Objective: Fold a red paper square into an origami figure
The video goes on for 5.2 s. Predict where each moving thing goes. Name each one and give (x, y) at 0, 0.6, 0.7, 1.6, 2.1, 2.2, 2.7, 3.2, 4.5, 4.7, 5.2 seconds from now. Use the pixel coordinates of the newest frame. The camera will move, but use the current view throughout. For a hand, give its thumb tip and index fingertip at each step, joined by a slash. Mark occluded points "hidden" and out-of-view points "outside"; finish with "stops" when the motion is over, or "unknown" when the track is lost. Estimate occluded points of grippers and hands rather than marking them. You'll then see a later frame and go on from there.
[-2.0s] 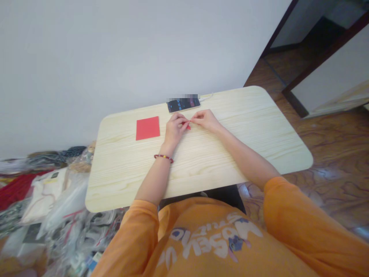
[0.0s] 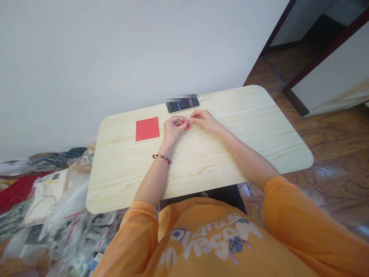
red origami paper crane: (187, 124) (187, 124) (188, 125) (189, 124) (189, 121) (188, 121) (191, 120) (193, 116) (216, 97) (228, 97) (228, 101)
left hand: (190, 122)/(187, 121) (190, 122)/(179, 116) (190, 123)/(179, 116) (191, 122)/(182, 119) (188, 121)/(186, 120) (187, 120)/(186, 120) (189, 121)/(187, 119) (189, 120)/(184, 114) (193, 116)/(189, 114) (197, 114)/(195, 113) (198, 113)/(197, 111)
right hand: (189, 120)/(190, 121) (189, 120)/(189, 121) (189, 121)/(190, 121) (189, 120)/(190, 121) (191, 116)/(192, 118) (191, 115)/(192, 118) (189, 117)/(191, 117) (191, 116)/(193, 114) (219, 96)/(222, 94) (229, 95)/(232, 92) (234, 99)/(236, 98)

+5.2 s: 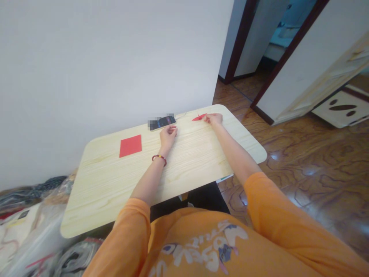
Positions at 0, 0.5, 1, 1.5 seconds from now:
left hand: (176, 129)/(176, 128) (170, 131)/(170, 128) (146, 143)/(141, 137) (145, 147)/(141, 140)
right hand: (205, 116)/(206, 115) (186, 116)/(187, 117) (153, 134)/(153, 134) (150, 145)/(145, 141)

